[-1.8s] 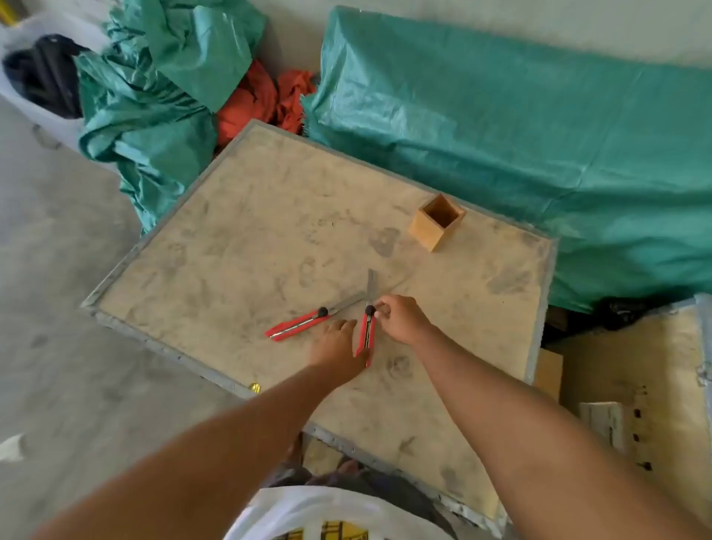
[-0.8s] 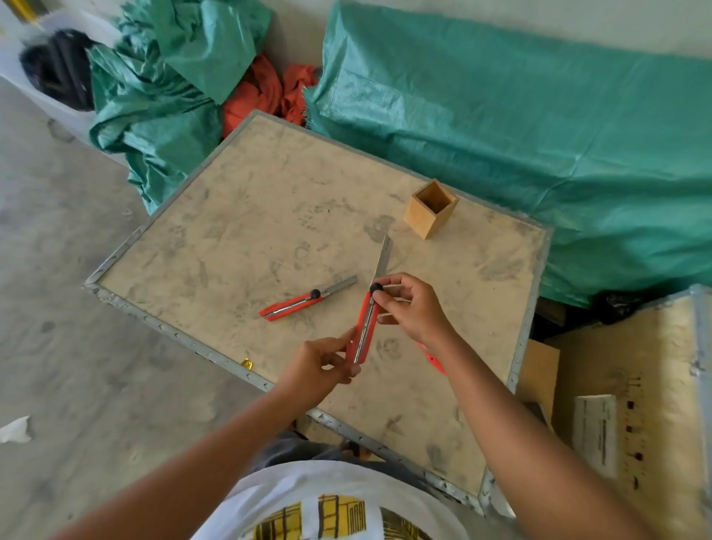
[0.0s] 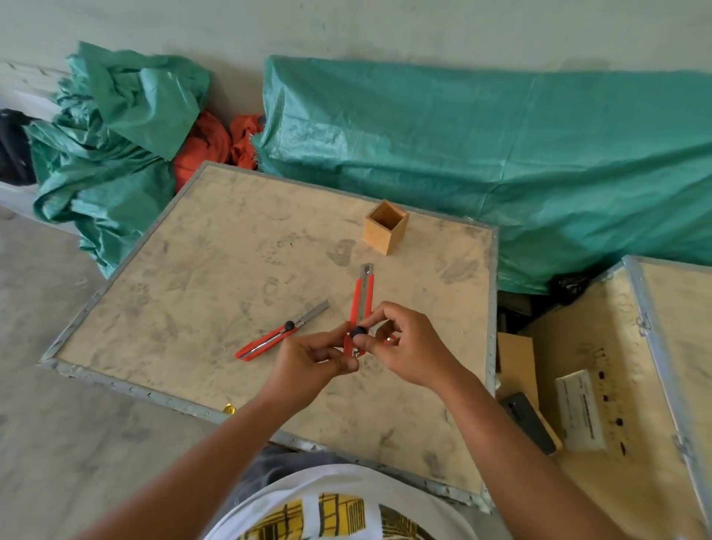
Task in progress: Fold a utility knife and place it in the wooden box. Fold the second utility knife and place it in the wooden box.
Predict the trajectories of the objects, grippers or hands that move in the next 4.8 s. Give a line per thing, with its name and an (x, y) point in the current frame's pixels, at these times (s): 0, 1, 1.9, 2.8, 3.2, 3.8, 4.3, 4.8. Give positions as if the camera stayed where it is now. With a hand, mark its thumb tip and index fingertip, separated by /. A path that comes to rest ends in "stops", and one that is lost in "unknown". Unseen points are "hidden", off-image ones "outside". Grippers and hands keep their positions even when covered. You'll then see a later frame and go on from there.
red utility knife: (359, 312) (388, 236) (402, 210) stops
red utility knife: (269, 340) (269, 340) (269, 340) (269, 340) (275, 335) (277, 324) (329, 301) (350, 292)
left hand: (355, 366)/(356, 326) (376, 277)/(381, 240) (388, 223)/(381, 208) (320, 257)/(311, 243) (269, 340)/(265, 324) (274, 340)/(275, 321) (314, 336)/(319, 306) (338, 333)/(340, 308)
right hand: (357, 339)/(363, 331) (395, 233)/(393, 226) (406, 207)/(404, 198) (339, 263)/(339, 252) (290, 328)/(293, 318) (292, 307)/(291, 301) (340, 277)/(339, 268) (352, 312)/(344, 298)

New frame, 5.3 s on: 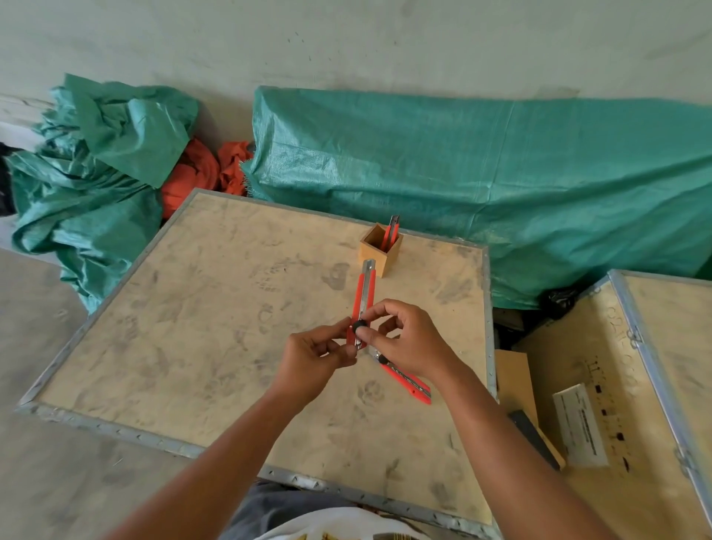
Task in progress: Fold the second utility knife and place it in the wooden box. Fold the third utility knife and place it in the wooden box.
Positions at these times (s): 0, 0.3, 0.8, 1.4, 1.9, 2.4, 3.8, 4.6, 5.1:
red utility knife: (363, 306) (373, 289) (385, 259) (396, 206) (380, 224) stops
red utility knife: (404, 379) (404, 379) (404, 379) (404, 379) (404, 379) (404, 379) (388, 373) (361, 324) (360, 322)
left hand: (357, 351)/(357, 320) (365, 332)/(365, 301) (376, 299)/(376, 274) (381, 237)/(374, 219) (375, 248)/(375, 234) (377, 256)/(370, 240) (370, 346)/(368, 328) (352, 360)/(352, 336) (352, 356)/(352, 332)
right hand: (359, 329)/(361, 317) (365, 313)/(374, 306) (381, 271)/(384, 271) (401, 213)/(398, 202) (390, 229)/(382, 221) (401, 253)/(394, 245) (383, 349)/(381, 339) (365, 347)/(356, 336) (361, 351)/(356, 332)

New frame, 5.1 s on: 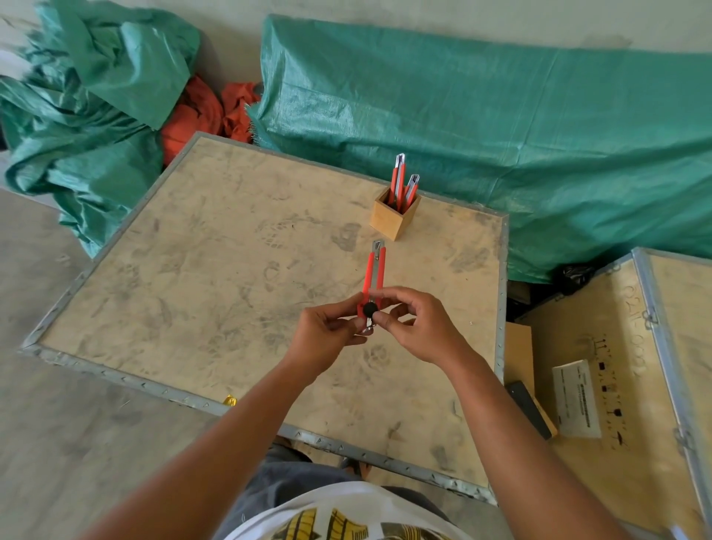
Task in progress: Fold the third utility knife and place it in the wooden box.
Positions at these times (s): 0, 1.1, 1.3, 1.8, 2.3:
red utility knife: (373, 286) (404, 227) (416, 194) (416, 175) (414, 192)
left hand: (363, 322)/(364, 296) (388, 258)/(395, 234) (393, 224)/(402, 204) (402, 201)/(397, 178) (403, 208)/(396, 182)
right hand: (373, 316)/(369, 296) (411, 232)/(410, 219) (423, 201)/(422, 186) (422, 178)/(419, 168) (414, 206)/(412, 189)

